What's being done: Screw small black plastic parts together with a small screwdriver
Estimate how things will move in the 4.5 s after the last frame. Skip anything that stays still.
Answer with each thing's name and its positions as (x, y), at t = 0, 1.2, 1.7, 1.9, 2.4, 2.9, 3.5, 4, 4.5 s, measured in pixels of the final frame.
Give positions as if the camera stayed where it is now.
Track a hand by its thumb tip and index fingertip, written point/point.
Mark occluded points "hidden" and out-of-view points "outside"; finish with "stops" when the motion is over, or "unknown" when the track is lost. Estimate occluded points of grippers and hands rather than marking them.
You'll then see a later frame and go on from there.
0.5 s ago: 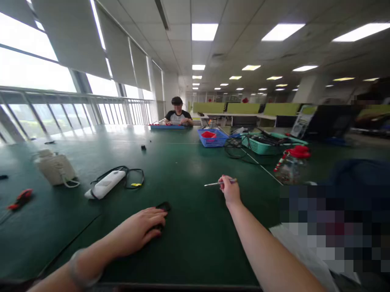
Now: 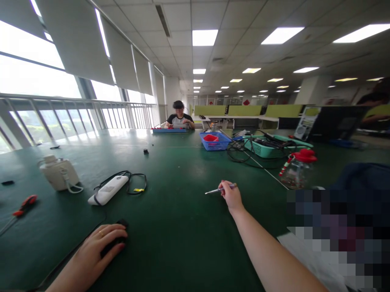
small silver screwdriver: (221, 189) (214, 188) stops
left hand: (121, 245)/(126, 236) (124, 241)/(128, 236) (124, 242)/(128, 235) (123, 243)/(127, 235) (121, 245)/(124, 234) (94, 228)/(101, 222) (95, 233)/(100, 220) (101, 241)/(104, 230) (102, 243)/(105, 236)
right hand: (220, 181)/(220, 190) (212, 179)/(213, 188) stops

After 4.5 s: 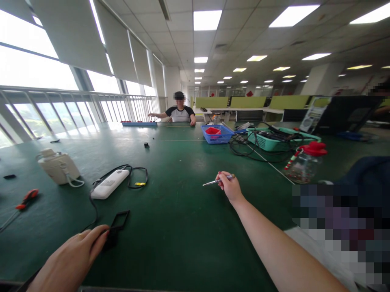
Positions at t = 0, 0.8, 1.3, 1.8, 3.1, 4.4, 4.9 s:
black plastic rectangular frame: (120, 220) (120, 220) (120, 220) (120, 220) (129, 215) (97, 231) (113, 231)

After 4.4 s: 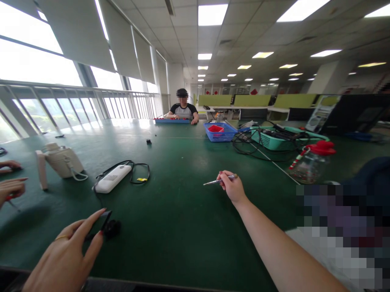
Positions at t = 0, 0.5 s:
black plastic rectangular frame: (99, 225) (115, 225)
left hand: (99, 227)/(101, 209) (117, 228)/(118, 214)

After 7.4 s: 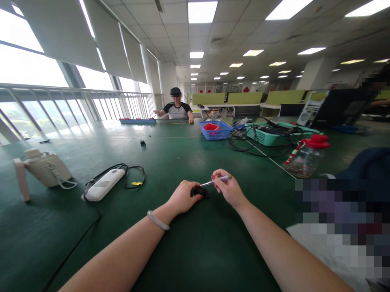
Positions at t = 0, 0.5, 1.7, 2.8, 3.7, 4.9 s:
small silver screwdriver: (216, 181) (218, 183) (201, 217) (218, 183) stops
right hand: (212, 175)/(213, 180) (211, 177)/(214, 187) (189, 216)/(197, 215) (210, 176)/(213, 185) (211, 176)/(219, 175) (214, 173)/(215, 174)

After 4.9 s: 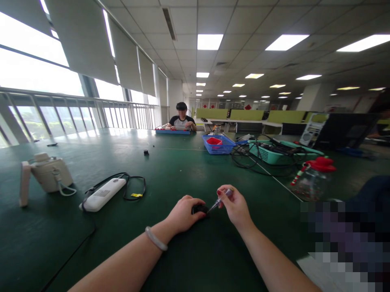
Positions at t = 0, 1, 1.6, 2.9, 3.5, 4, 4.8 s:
small silver screwdriver: (220, 201) (218, 202) (216, 204) (196, 234) (209, 218) (202, 231) (211, 222)
right hand: (218, 191)/(218, 192) (215, 194)/(215, 199) (214, 197)/(214, 202) (187, 240)/(193, 238) (201, 215)/(202, 218) (190, 235)/(199, 234) (201, 214)/(209, 227)

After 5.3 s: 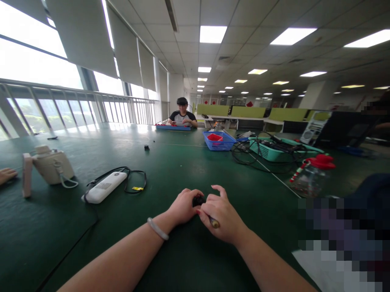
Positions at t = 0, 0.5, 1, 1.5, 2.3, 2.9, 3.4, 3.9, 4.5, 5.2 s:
small silver screwdriver: (209, 217) (214, 213) (220, 198) (221, 195) (221, 192) (218, 192) (217, 193) (217, 193) (226, 190) (214, 193)
small black insert piece: hidden hidden hidden hidden hidden hidden hidden (201, 202) (218, 217) (218, 217)
right hand: (199, 209)/(206, 221) (205, 205)/(211, 217) (218, 185)/(219, 200) (220, 183)/(222, 193) (222, 183)/(226, 187) (220, 184)/(221, 188) (220, 190)/(224, 183) (220, 190)/(224, 186) (227, 183)/(230, 173) (214, 194)/(211, 181)

